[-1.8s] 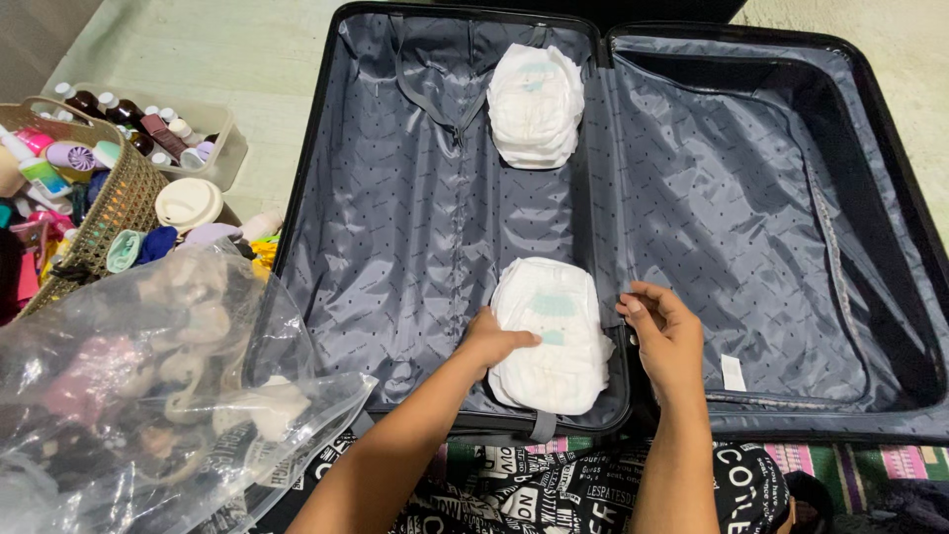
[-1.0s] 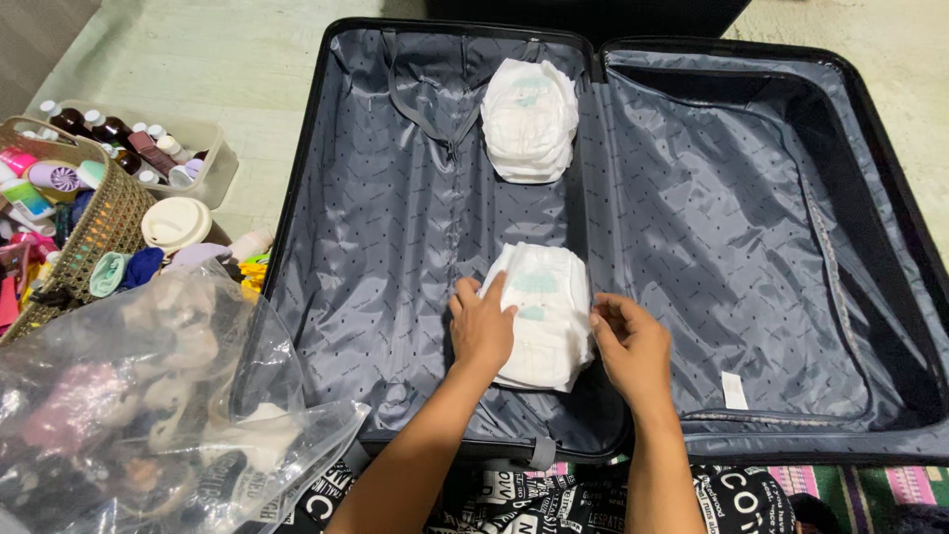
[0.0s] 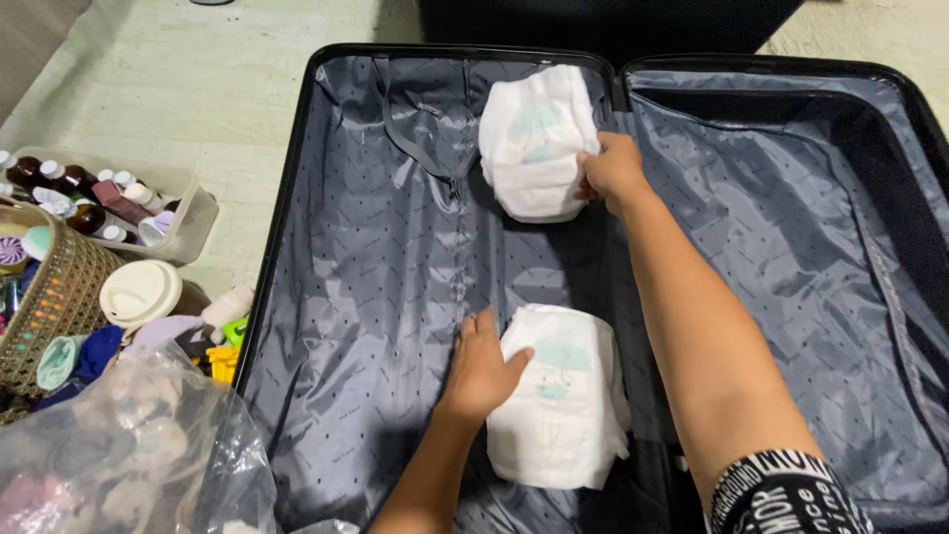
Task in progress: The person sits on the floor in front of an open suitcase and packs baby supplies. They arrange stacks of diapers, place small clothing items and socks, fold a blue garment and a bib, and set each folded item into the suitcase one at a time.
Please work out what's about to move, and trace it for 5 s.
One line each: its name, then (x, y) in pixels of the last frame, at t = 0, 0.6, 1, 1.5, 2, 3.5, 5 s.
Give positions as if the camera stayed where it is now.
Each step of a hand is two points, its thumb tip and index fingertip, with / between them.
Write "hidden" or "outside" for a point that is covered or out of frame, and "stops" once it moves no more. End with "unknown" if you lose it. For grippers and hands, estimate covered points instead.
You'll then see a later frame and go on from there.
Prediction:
white diaper: (537, 141) (526, 166) (523, 153) (523, 153) hidden hidden hidden
white diaper: (556, 395) (556, 395) (542, 318) (539, 215) (550, 139) (548, 146) hidden
white diaper: hidden hidden (547, 397) (547, 397) (547, 397) (548, 365) (554, 143)
left hand: (526, 354)/(488, 310) (513, 344)/(500, 338) (478, 303)/(481, 296) (481, 291)/(482, 280) (535, 384)/(509, 322) (523, 331)/(483, 299) (503, 308)/(508, 299)
right hand: (579, 156)/(576, 153) (521, 200)/(533, 167) (552, 213)/(558, 217) (570, 222)/(562, 198) (574, 141)/(604, 108) (564, 334)/(569, 314) (527, 198)/(539, 152)

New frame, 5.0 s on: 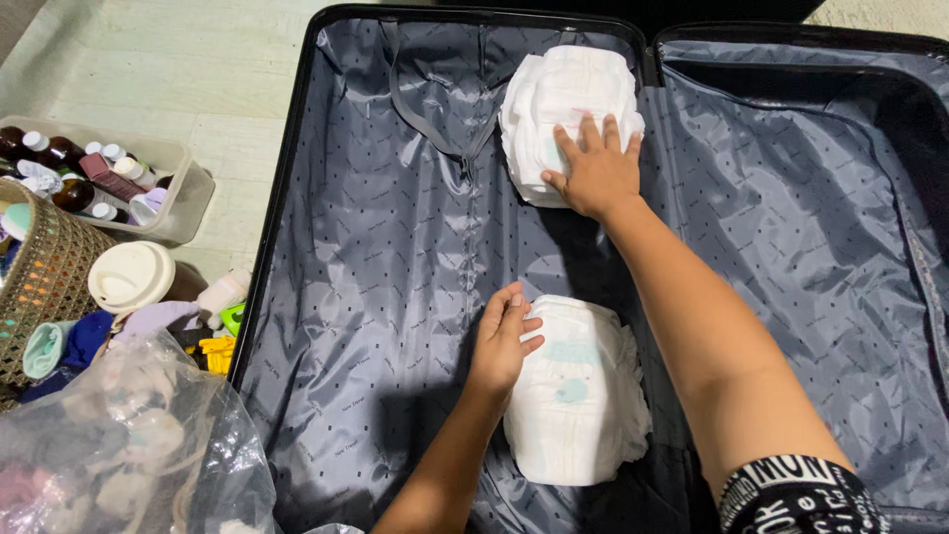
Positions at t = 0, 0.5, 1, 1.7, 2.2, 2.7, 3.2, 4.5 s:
white diaper: (572, 389) (572, 389) (572, 389) (572, 389) (572, 389) (567, 406) (526, 380) (474, 328)
gray suitcase strap: (461, 156) (461, 156) (461, 156) (461, 156) (451, 153) (426, 64) (402, 107) (402, 107)
left hand: (515, 297)/(521, 286) (561, 365)/(523, 310) (570, 369)/(538, 311) (577, 381)/(537, 319) (587, 376)/(563, 330) (582, 390)/(550, 331) (513, 338)/(502, 296) (405, 303)/(438, 283)
right hand: (543, 177)/(557, 126) (586, 208)/(588, 138) (633, 292)/(627, 227) (587, 275)/(581, 232) (458, 190)/(459, 152) (477, 74)/(451, 22) (595, 283)/(596, 247) (515, 289)/(532, 280)

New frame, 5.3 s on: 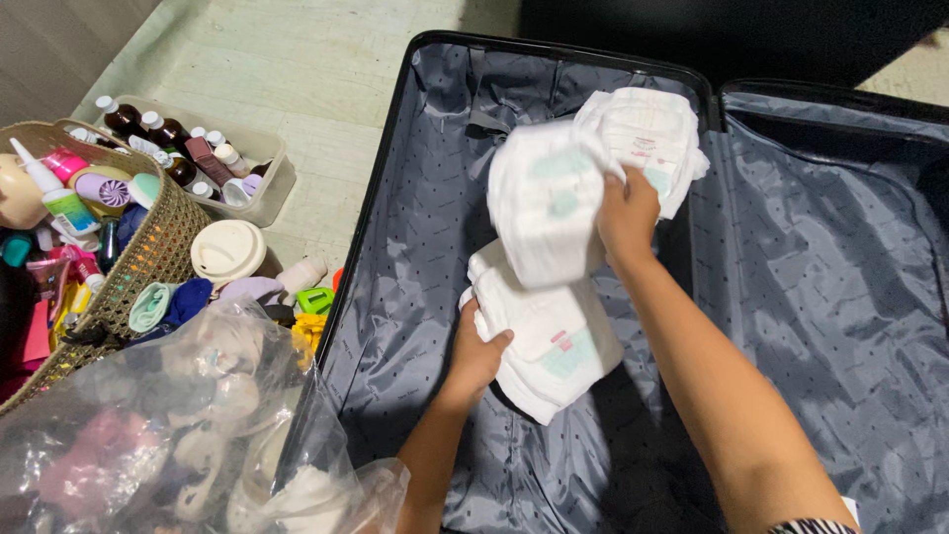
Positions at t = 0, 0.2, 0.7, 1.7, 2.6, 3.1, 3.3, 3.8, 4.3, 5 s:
white diaper: (549, 202) (516, 190) (527, 142) (524, 135) hidden hidden hidden hidden hidden hidden
white diaper: (546, 334) (545, 327) (539, 329) (541, 230) (529, 139) (527, 146) (527, 146) hidden hidden hidden
white diaper: hidden hidden hidden (529, 313) (530, 299) (534, 289) (534, 295) (534, 141) stops
white diaper: hidden hidden hidden (536, 360) (540, 361) (543, 361) (545, 365) (530, 332) (532, 330) (518, 297)
left hand: (510, 333)/(485, 296) (511, 337)/(484, 298) (517, 343)/(487, 303) (465, 299)/(474, 288) (490, 308)/(486, 296) (505, 330)/(485, 292) (497, 343)/(478, 295) (500, 342)/(480, 290) (505, 344)/(485, 293) (494, 322)/(465, 269)
right hand: (605, 175)/(614, 161) (546, 191)/(566, 149) (520, 196)/(495, 162) (584, 193)/(577, 181) (511, 186)/(503, 159) (550, 262)/(569, 250) (555, 271)/(566, 257) (581, 133)/(597, 116) (527, 198)/(504, 172) (529, 242)/(533, 248)

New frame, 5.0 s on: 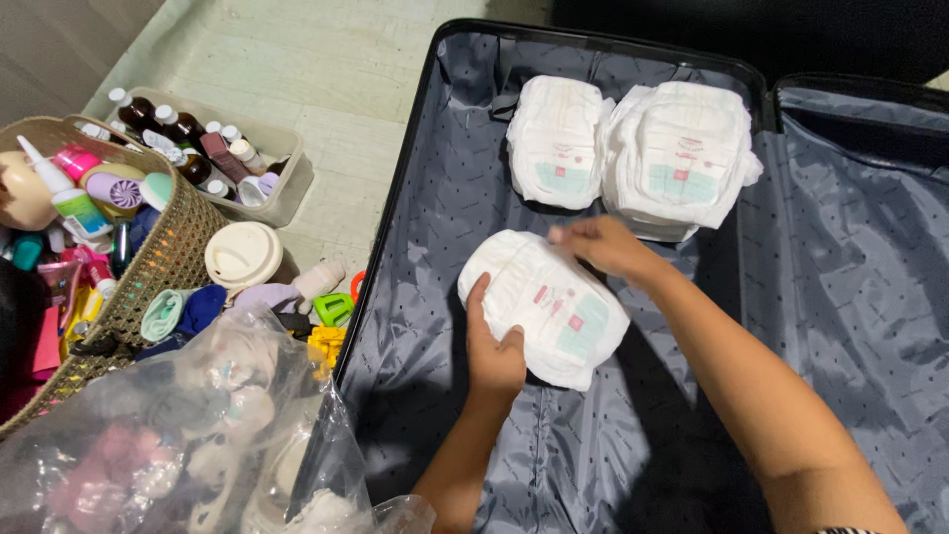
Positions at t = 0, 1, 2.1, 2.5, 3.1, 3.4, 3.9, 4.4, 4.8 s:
white diaper: (546, 309) (566, 131) (559, 128) stops
clear plastic bag: (196, 436) (196, 436) (196, 436) (196, 436) (196, 436) (217, 454) (154, 329) (263, 143) (318, 147)
small white socks: (323, 515) (323, 515) (323, 515) (323, 515) (323, 515) (323, 515) (280, 461) (306, 263) (353, 194)
left hand: (518, 331)/(488, 274) (535, 325)/(485, 288) (579, 471)/(539, 394) outside outside outside (125, 436)/outside (182, 113)/(163, 3) (230, 126)/(199, 58)
right hand: (555, 245)/(558, 251) (537, 203)/(546, 146) (654, 416)/(678, 353) (578, 465)/(589, 429) (587, 461)/(595, 434) (591, 466)/(598, 440) (596, 472)/(602, 448) (607, 483)/(614, 462) (596, 492)/(592, 474)

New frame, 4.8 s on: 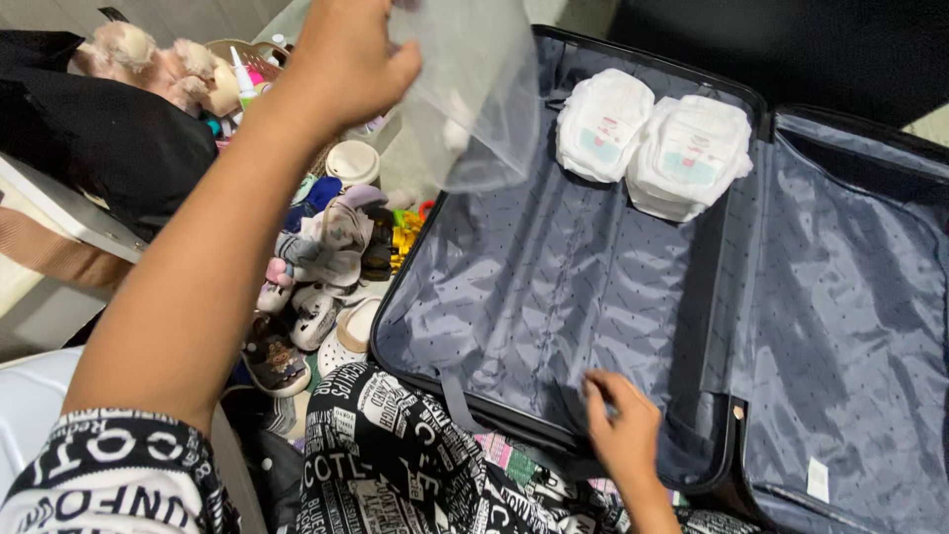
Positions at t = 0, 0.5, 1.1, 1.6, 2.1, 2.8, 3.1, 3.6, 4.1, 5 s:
clear plastic bag: (452, 82) (520, 135) (472, 125) (423, 70) (434, 76) (447, 83) stops
small white socks: (457, 126) (506, 247) (526, 337) (569, 393) (569, 394) (574, 391) (573, 391) (594, 406) (580, 358) (626, 413)
left hand: (411, 54)/(405, 10) (491, 180)/(541, 84) (385, 73)/(428, 3) (341, 23)/outside unknown
right hand: (591, 381)/(590, 370) (500, 264)/(515, 224) (541, 353)/(545, 313) (581, 411)/(589, 380) (577, 416)/(587, 382) (580, 417)/(587, 383) (574, 411)/(585, 381) (579, 414)/(605, 392) (640, 423)/(650, 403) (616, 432)/(648, 398)

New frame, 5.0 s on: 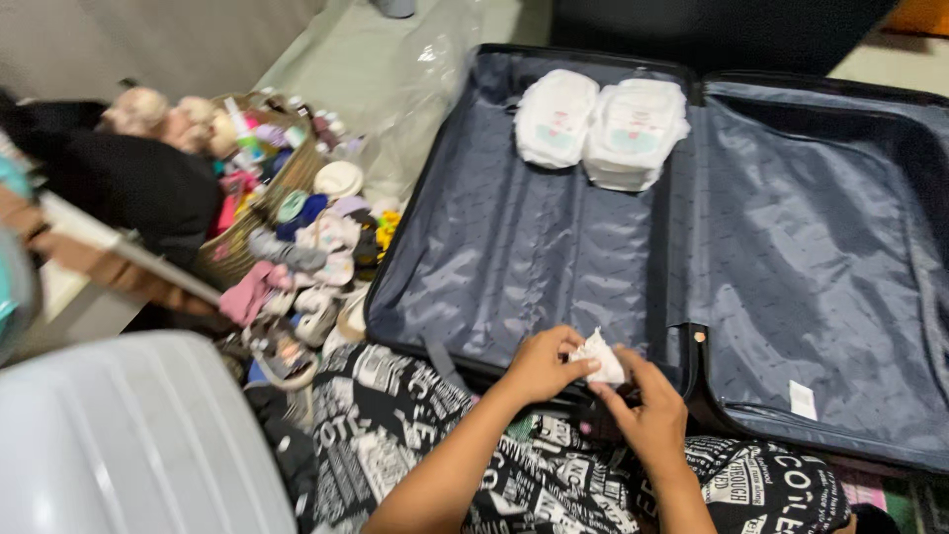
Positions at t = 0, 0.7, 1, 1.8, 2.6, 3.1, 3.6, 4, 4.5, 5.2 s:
small white socks: (598, 359) (637, 239) (629, 220) (636, 198) stops
gray socks: (288, 252) (288, 252) (288, 252) (288, 252) (288, 252) (285, 237) (541, 336) (580, 353) (597, 351) (625, 353)
left hand: (594, 366)/(579, 347) (617, 386)/(607, 344) (622, 412)/(615, 368) (623, 403)/(614, 363) (265, 252)/(238, 253) (289, 229)/(255, 218) (544, 327)/(526, 309) (568, 366)/(564, 355) (578, 366)/(571, 364) (598, 390)/(590, 378)
right hand: (598, 385)/(623, 348) (641, 259)/(653, 246) (640, 233)/(642, 221) (617, 246)/(621, 231) (578, 342)/(582, 332) (578, 342)/(581, 336) (552, 361)/(562, 324) (580, 373)/(592, 345) (595, 373)/(607, 357) (635, 381)/(645, 367)

